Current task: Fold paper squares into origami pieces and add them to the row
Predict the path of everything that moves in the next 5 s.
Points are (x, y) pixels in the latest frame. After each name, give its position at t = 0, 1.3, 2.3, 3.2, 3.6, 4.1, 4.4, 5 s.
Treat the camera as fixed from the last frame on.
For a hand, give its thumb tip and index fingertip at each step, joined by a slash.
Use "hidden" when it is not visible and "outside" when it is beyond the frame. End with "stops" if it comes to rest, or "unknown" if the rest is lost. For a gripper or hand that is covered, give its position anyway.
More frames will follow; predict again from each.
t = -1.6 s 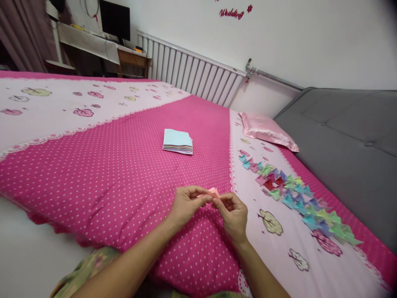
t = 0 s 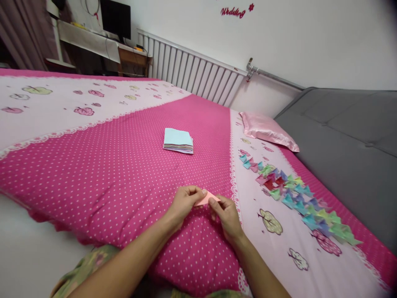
salmon pink origami paper: (207, 199) (212, 200) (214, 204) (213, 201) (207, 191) (211, 194) (211, 200) (212, 201)
left hand: (208, 191)/(206, 200) (211, 192)/(206, 206) (211, 194)/(209, 209) (215, 205)/(222, 200) (208, 194)/(215, 189) (220, 201)/(220, 201) (219, 206)/(216, 213) (220, 208)/(216, 219)
right hand: (210, 200)/(210, 209) (212, 200)/(212, 212) (211, 202)/(212, 196) (214, 200)/(213, 197) (218, 200)/(210, 189) (214, 197)/(216, 185) (212, 200)/(213, 206) (214, 198)/(215, 205)

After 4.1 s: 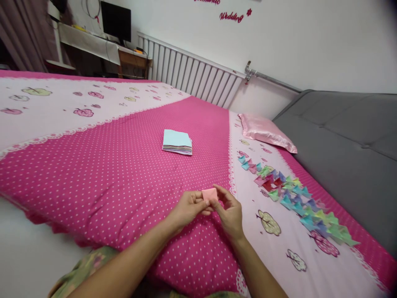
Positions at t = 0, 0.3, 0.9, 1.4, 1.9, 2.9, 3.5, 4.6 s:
left hand: (218, 202)/(218, 202) (217, 207)/(215, 214) (218, 209)/(214, 219) (218, 208)/(215, 219) (210, 204)/(208, 193) (207, 198)/(208, 196) (208, 197)/(208, 198) (204, 189)/(203, 188)
right hand: (212, 198)/(215, 186) (211, 201)/(211, 207) (213, 199)/(213, 205) (216, 195)/(217, 207) (210, 199)/(211, 192) (207, 203)/(207, 198) (208, 204)/(208, 201) (207, 205)/(208, 202)

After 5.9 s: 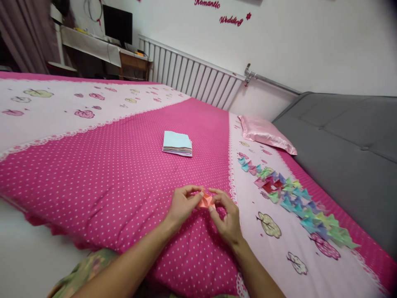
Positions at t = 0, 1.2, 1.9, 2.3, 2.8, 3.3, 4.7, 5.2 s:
left hand: (205, 193)/(205, 191) (210, 198)/(211, 194) (211, 200)/(212, 194) (206, 201)/(206, 196) (206, 199)/(200, 190) (207, 199)/(201, 191) (208, 201)/(205, 194) (211, 205)/(206, 198)
right hand: (212, 207)/(211, 206) (212, 199)/(207, 198) (213, 201)/(209, 197) (211, 205)/(206, 200) (212, 206)/(206, 197) (214, 207)/(211, 198) (213, 206)/(208, 202) (208, 206)/(215, 202)

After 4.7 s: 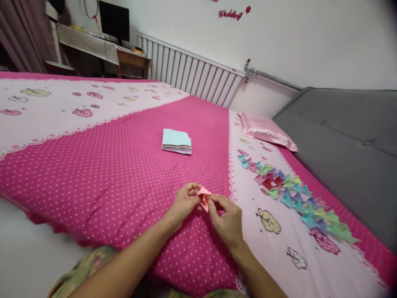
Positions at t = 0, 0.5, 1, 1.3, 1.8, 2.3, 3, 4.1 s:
salmon pink origami paper: (204, 198) (206, 204) (206, 204) (206, 204) (206, 204) (206, 202) (204, 208) (207, 205)
left hand: (206, 198)/(204, 191) (209, 201)/(205, 195) (206, 204)/(202, 194) (208, 204)/(203, 195) (208, 203)/(202, 195) (206, 200)/(204, 194) (201, 201)/(204, 200) (208, 203)/(206, 193)
right hand: (211, 202)/(206, 199) (207, 202)/(214, 198) (204, 204)/(208, 197) (202, 210)/(206, 200) (204, 202)/(205, 201) (208, 201)/(205, 196) (204, 207)/(197, 204) (212, 201)/(202, 194)

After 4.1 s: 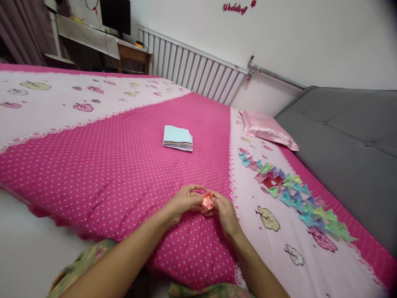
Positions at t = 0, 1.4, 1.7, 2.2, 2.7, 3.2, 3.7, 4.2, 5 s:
salmon pink origami paper: (208, 202) (199, 192) (197, 192) (203, 196) (202, 195) (204, 195) (203, 197) (204, 195) (212, 187)
left hand: (209, 199)/(207, 190) (206, 198)/(199, 188) (200, 194)/(197, 193) (202, 196)/(203, 195) (200, 193)/(200, 195) (201, 194)/(201, 195) (200, 194)/(201, 195) (201, 190)/(202, 190) (191, 181)/(189, 176)
right hand: (212, 198)/(203, 191) (211, 193)/(209, 178) (209, 193)/(208, 181) (211, 193)/(206, 191) (210, 193)/(207, 191) (209, 195)/(205, 192) (209, 196)/(204, 191) (214, 195)/(208, 186) (217, 194)/(215, 193)

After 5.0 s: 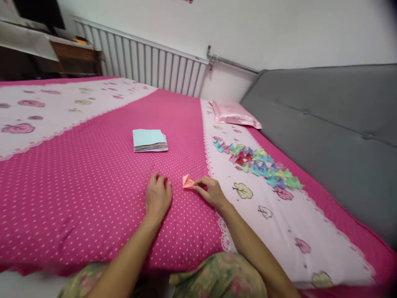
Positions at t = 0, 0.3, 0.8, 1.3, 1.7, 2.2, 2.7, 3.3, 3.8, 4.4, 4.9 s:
salmon pink origami paper: (188, 182) (231, 179) (265, 178) (263, 177) (262, 176) (260, 176) (261, 176) (260, 181) stops
left hand: (169, 181)/(167, 177) (172, 182)/(169, 177) (171, 182)/(169, 178) (171, 182)/(168, 178) (170, 183)/(168, 179) (169, 183)/(167, 179) (169, 183)/(167, 179) (169, 183)/(168, 179) (169, 189)/(170, 186) (171, 196)/(173, 183) (178, 198)/(178, 187)
right hand: (195, 186)/(193, 186) (237, 185)/(234, 185) (272, 181)/(268, 180) (266, 178)/(269, 177) (265, 179)/(267, 176) (264, 179)/(267, 177) (266, 177)/(269, 175) (284, 177)/(286, 175) (215, 155)/(216, 157) (144, 148)/(146, 140) (137, 150)/(139, 142)

